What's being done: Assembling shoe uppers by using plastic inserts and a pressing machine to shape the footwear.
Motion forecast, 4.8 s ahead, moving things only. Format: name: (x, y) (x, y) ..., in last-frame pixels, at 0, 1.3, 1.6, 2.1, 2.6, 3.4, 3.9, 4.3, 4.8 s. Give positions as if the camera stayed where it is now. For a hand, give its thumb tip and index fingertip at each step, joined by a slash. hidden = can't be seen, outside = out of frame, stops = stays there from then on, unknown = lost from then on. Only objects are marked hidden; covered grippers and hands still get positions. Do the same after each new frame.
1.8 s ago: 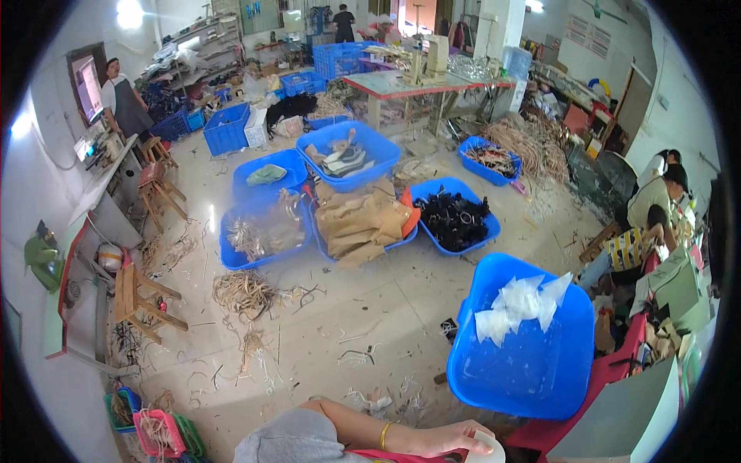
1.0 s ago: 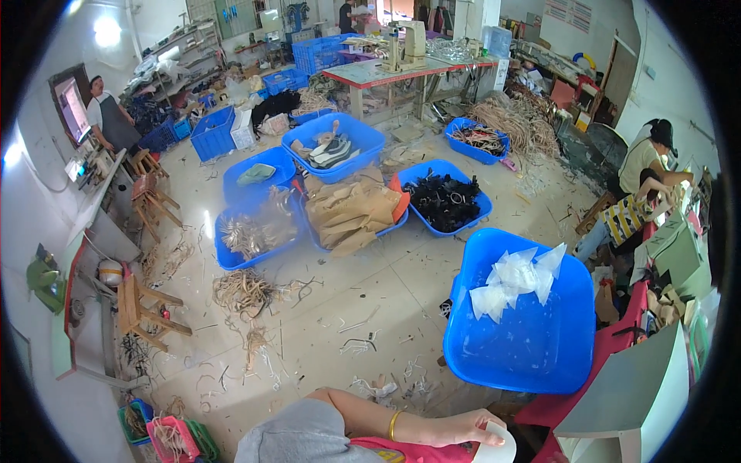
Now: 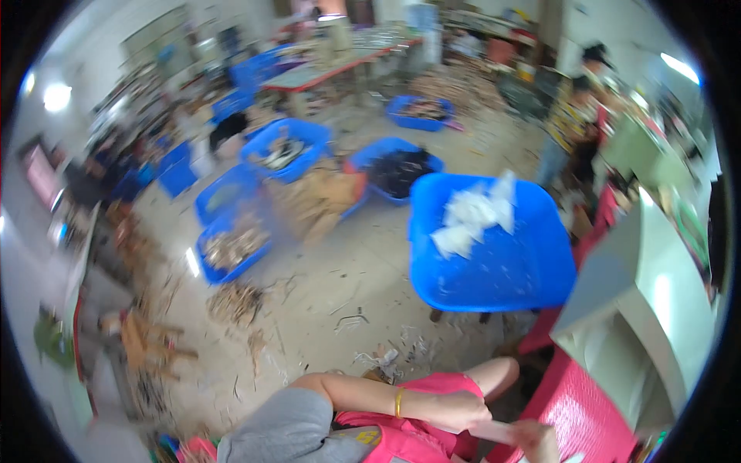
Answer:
white curved heel insert: (496, 432) (604, 357) (616, 348) stops
white curved heel insert: hidden hidden hidden outside outside outside (614, 400) (628, 350) (628, 350)
left hand: (472, 429)/(478, 424) (557, 391)/(573, 388) (543, 413)/(554, 417) outside outside outside (501, 399)/(511, 403) (515, 427)/(524, 433) outside
right hand: (521, 431)/(518, 423) (624, 322)/(633, 320) (622, 406)/(621, 404) outside outside outside (640, 326)/(643, 324) (602, 411)/(602, 406) outside

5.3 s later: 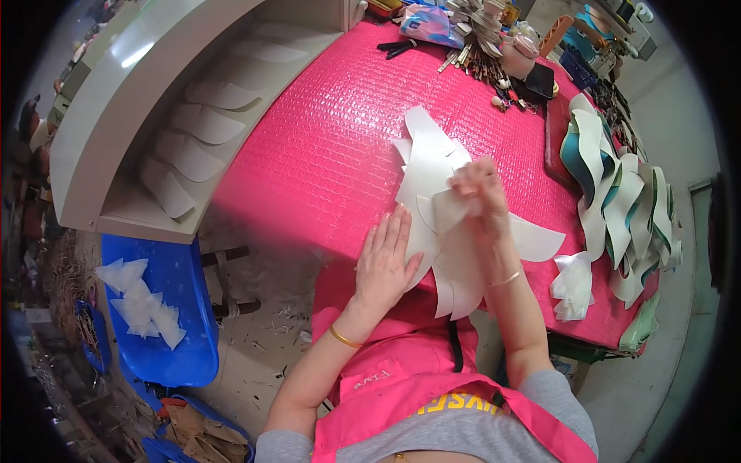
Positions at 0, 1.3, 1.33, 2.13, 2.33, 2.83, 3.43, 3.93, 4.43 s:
white curved heel insert: (454, 211) (308, 104) (303, 90) (277, 55) (260, 64) stops
fanned stack of white inserts: (452, 231) (452, 231) (452, 231) (452, 231) (452, 231) (448, 241) (178, 362) (198, 320) (185, 316)
left hand: (417, 253)/(404, 211) (263, 88)/(272, 86) (255, 75)/(264, 75) (303, 173)/(311, 157) (405, 212)/(375, 188) (425, 225)/(411, 205) (179, 412)/(171, 399) (200, 323)/(196, 319) (219, 331)/(212, 325)
right hand: (487, 178)/(488, 179) (380, 129)/(373, 120) (370, 102)/(364, 95) (278, 79)/(289, 58) (383, 88)/(387, 72) (476, 208)/(486, 199) (377, 229)/(374, 226) (385, 226)/(381, 228) (380, 150)/(383, 158)

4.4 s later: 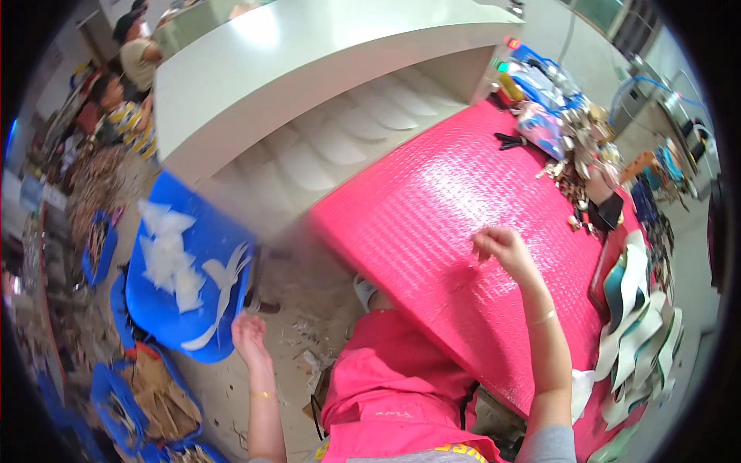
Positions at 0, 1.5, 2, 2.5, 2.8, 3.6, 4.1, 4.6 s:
cream shoe upper with teal lining: (619, 295) (619, 295) (608, 301) (603, 298) (584, 291) (513, 328) (518, 305) (518, 305)
cream shoe upper with green lining: hidden (653, 259) (653, 259) (624, 245) (645, 268) (632, 269) stops
left hand: (249, 324)/(245, 315) (409, 308)/(425, 305) (620, 275)/(633, 272) (602, 282)/(602, 282) (562, 278)/(565, 277) (503, 287)/(502, 286) (561, 395)/(561, 381) (556, 394)/(553, 391)
right hand: (476, 237)/(473, 244) (633, 240)/(629, 238) (609, 295)/(614, 282) (635, 243)/(634, 242) (665, 255)/(669, 251) (552, 341)/(547, 329) (572, 384)/(575, 376) (572, 392)/(577, 384)

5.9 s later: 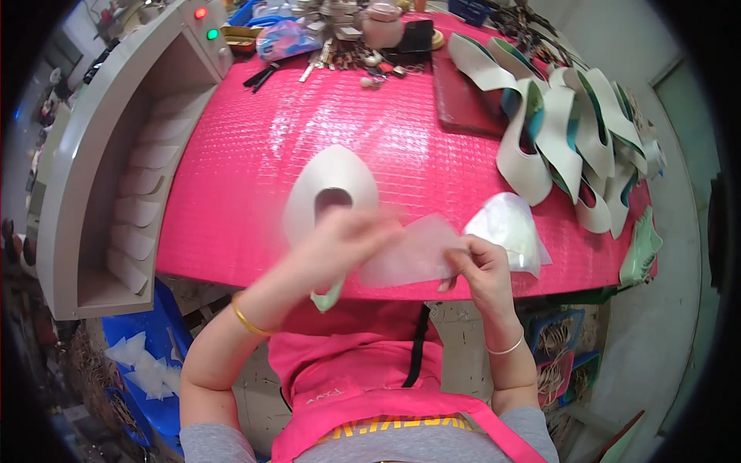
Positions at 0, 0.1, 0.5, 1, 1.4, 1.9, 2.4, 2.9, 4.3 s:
cream shoe upper with teal lining: (331, 203) (331, 203) (314, 274) (313, 284) (315, 282) (325, 285) (323, 286) (327, 284) (321, 177)
translucent plastic toe insert: (415, 252) (435, 210) (360, 230) (311, 252) (313, 248) (319, 249) (318, 247) (317, 249) (347, 144)
left hand: (389, 232)/(389, 238) (286, 147)/(282, 159) (301, 267)/(279, 234) (280, 255)/(287, 265) (281, 251)/(280, 262) (280, 265)/(269, 258) (275, 302)/(282, 277) (283, 308)/(281, 286) (199, 97)/(199, 98)
right hand: (443, 264)/(437, 250) (444, 205)/(427, 203) (367, 241)/(346, 247) (337, 236)/(345, 252) (334, 235)/(344, 253) (339, 241)/(361, 245) (351, 291)/(340, 253) (330, 259)/(313, 234) (386, 131)/(383, 127)

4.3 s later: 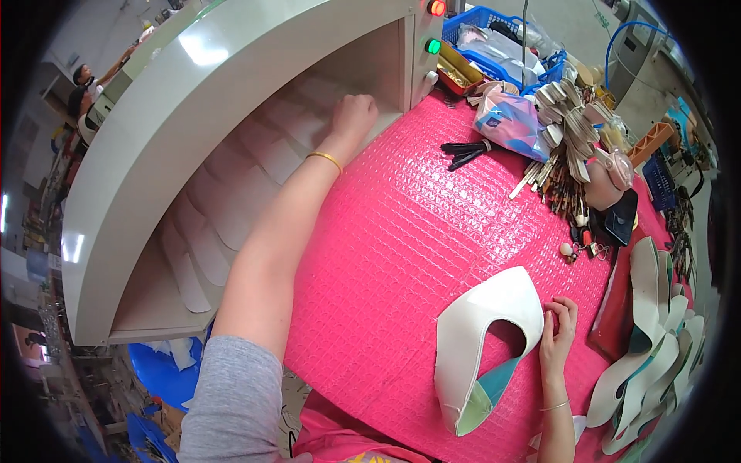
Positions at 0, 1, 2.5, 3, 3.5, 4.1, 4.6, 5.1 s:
cream shoe upper with teal lining: (489, 336) (489, 336) (539, 389) (518, 406) (534, 405) (428, 344) (428, 387) (428, 387)
white curved heel insert: (330, 98) (488, 273) outside outside outside (502, 426) outside (555, 460)
left hand: (374, 108)/(373, 108) (474, 165)/(490, 146) (584, 408)/(589, 383) (571, 409)/(579, 383) (558, 446)/(587, 405) (477, 413)/(474, 396) (525, 450)/(532, 422) (579, 438)/(570, 375)
right hand: (551, 314)/(550, 307) (500, 186)/(433, 206) (570, 456)/(577, 461) (531, 448)/(544, 450) (514, 433)/(536, 435) (516, 407)/(526, 417) (524, 449)/(540, 436) outside/(566, 443)

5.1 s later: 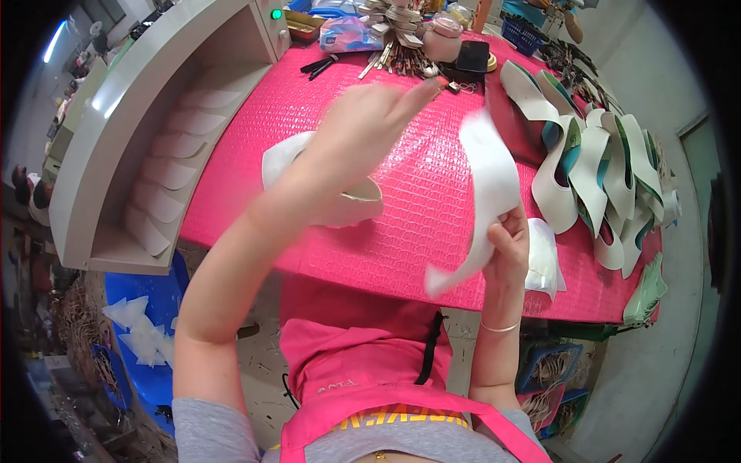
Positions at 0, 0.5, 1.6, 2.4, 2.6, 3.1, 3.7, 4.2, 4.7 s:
cream shoe upper with teal lining: (318, 183) (348, 143) (335, 164) (360, 78) (374, 139) (377, 146) (373, 166) (364, 183) (361, 192)
white curved heel insert: (489, 203) (444, 162) (323, 116) (391, 84) (393, 168) (397, 207) (376, 194) (365, 222) (359, 226)
left hand: (443, 123)/(404, 104) (350, 142)/(372, 158) (320, 66)/(353, 86) (391, 124)/(396, 112) (393, 201)/(401, 185) (378, 221)/(387, 203) (371, 233)/(376, 222) (380, 218)/(379, 182) (369, 236)/(368, 183)
right hand: (486, 240)/(492, 189) (457, 166)/(455, 140) (359, 193)/(413, 123) (412, 152)/(416, 138) (444, 148)/(443, 146) (409, 220)/(428, 178) (385, 153)/(397, 122) (363, 190)/(357, 157) (369, 197)/(371, 167)

